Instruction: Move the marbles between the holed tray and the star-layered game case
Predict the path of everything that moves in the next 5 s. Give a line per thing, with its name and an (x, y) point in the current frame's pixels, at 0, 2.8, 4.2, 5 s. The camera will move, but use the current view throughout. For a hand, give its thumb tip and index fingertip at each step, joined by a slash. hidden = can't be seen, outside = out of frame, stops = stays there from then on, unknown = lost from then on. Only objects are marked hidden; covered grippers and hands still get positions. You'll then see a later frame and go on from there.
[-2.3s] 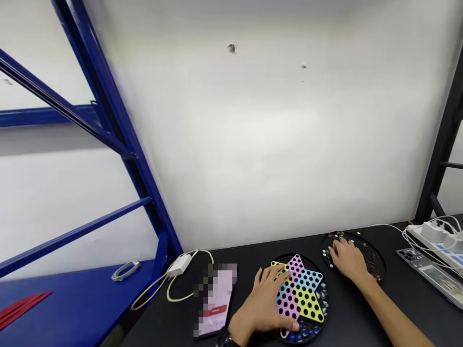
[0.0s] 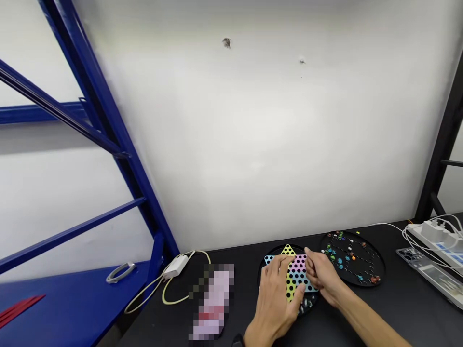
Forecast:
bunch of dark blue marbles: hidden hidden (309, 281) (341, 276)
left hand: (300, 282)/(297, 263) (300, 275)/(301, 283) (263, 269)/(262, 276) (293, 298)/(287, 273)
right hand: (304, 247)/(313, 267) (295, 260)/(289, 288) (302, 253)/(300, 275) (338, 247)/(339, 254)

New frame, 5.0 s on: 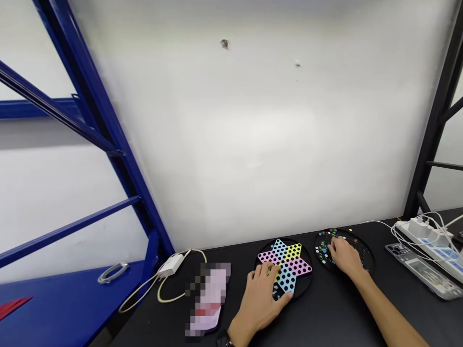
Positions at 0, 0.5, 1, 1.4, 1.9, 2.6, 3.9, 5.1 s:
star-layered game case: (284, 266) (282, 266) (287, 277) stops
bunch of dark blue marbles: (334, 270) (351, 266) (351, 266) hidden hidden hidden hidden hidden
bunch of clear whitish marbles: (273, 295) (273, 295) (273, 295) hidden hidden hidden (297, 294) hidden
left hand: (288, 293)/(282, 269) (275, 282)/(275, 287) (263, 279)/(264, 281) (263, 273)/(260, 267) (263, 276)/(261, 271) (267, 275)/(263, 274) (303, 286)/(306, 286) (307, 320)/(304, 275)
right hand: (332, 244)/(333, 251) (297, 269)/(298, 268) (292, 281)/(297, 286) (283, 299)/(287, 304) (284, 301)/(288, 307) (283, 298)/(289, 305) (296, 256)/(290, 284) (327, 246)/(327, 246)

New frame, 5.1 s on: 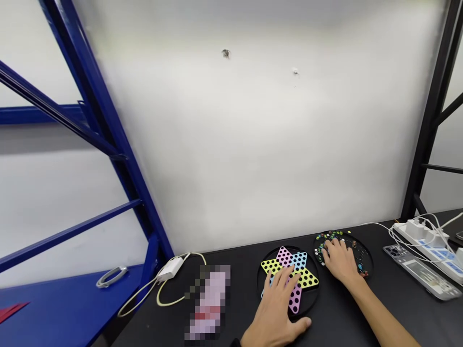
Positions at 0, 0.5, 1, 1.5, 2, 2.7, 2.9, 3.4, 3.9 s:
star-layered game case: (288, 280) (281, 270) (282, 271) (284, 281) stops
left hand: (306, 322)/(303, 277) (292, 304)/(298, 277) (294, 304)/(298, 281) (296, 297)/(300, 278) (295, 297)/(299, 282) (295, 296)/(299, 285) (294, 297)/(298, 285) (295, 299)/(298, 289) (289, 293)/(297, 291)
right hand: (325, 248)/(326, 248) (291, 284)/(286, 268) (293, 282)/(288, 274) (298, 274)/(297, 272) (359, 266)/(359, 265) unknown

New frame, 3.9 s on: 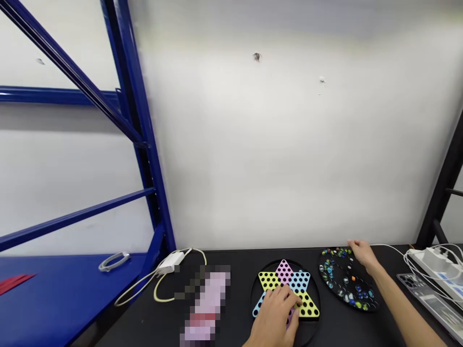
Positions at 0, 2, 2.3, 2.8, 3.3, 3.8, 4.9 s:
left hand: (294, 308)/(302, 307) (298, 315)/(297, 313) (299, 316)/(298, 313) (301, 319)/(300, 316) (300, 315)/(301, 316) stops
right hand: (349, 239)/(350, 245) (321, 242)/(323, 252) (315, 234)/(317, 246) (292, 257)/(290, 262) (294, 263)/(291, 254) (363, 263)/(355, 278) (351, 265)/(364, 289)

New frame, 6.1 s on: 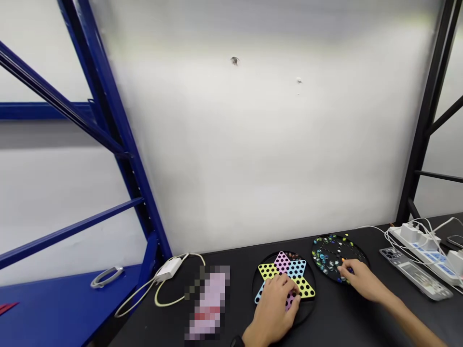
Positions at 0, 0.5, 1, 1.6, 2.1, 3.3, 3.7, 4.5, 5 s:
bunch of dark blue marbles: hidden hidden hidden hidden (322, 250) (319, 258) (325, 251) (336, 240) hidden
left hand: (296, 297)/(298, 298) (295, 299)/(298, 298) (297, 301)/(298, 298) (296, 298)/(298, 292) (303, 270)/(300, 257) (294, 289)/(295, 271) stops
right hand: (338, 265)/(346, 277) (329, 269)/(334, 275) (329, 239)/(335, 251) (327, 244)/(329, 252) (317, 234)/(316, 243) (312, 240)/(311, 251) (335, 237)/(333, 237) (330, 228)/(328, 237) (298, 249)/(309, 263)

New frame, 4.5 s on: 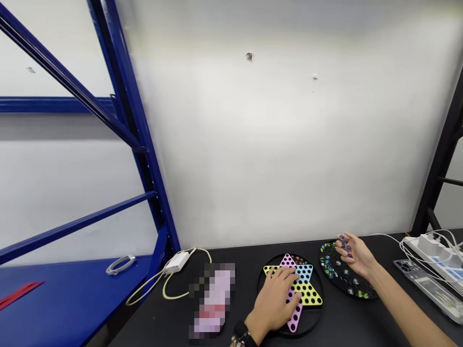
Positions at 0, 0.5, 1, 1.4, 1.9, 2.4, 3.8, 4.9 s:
bunch of dark blue marbles: (347, 247) hidden hidden hidden (317, 282) stops
right hand: (341, 233)/(338, 242) (307, 253)/(317, 268) (303, 271)/(308, 284) (319, 275)/(312, 267) (338, 276)/(334, 271) (334, 276)/(337, 278) (332, 284)/(335, 288) (329, 259)/(329, 264)

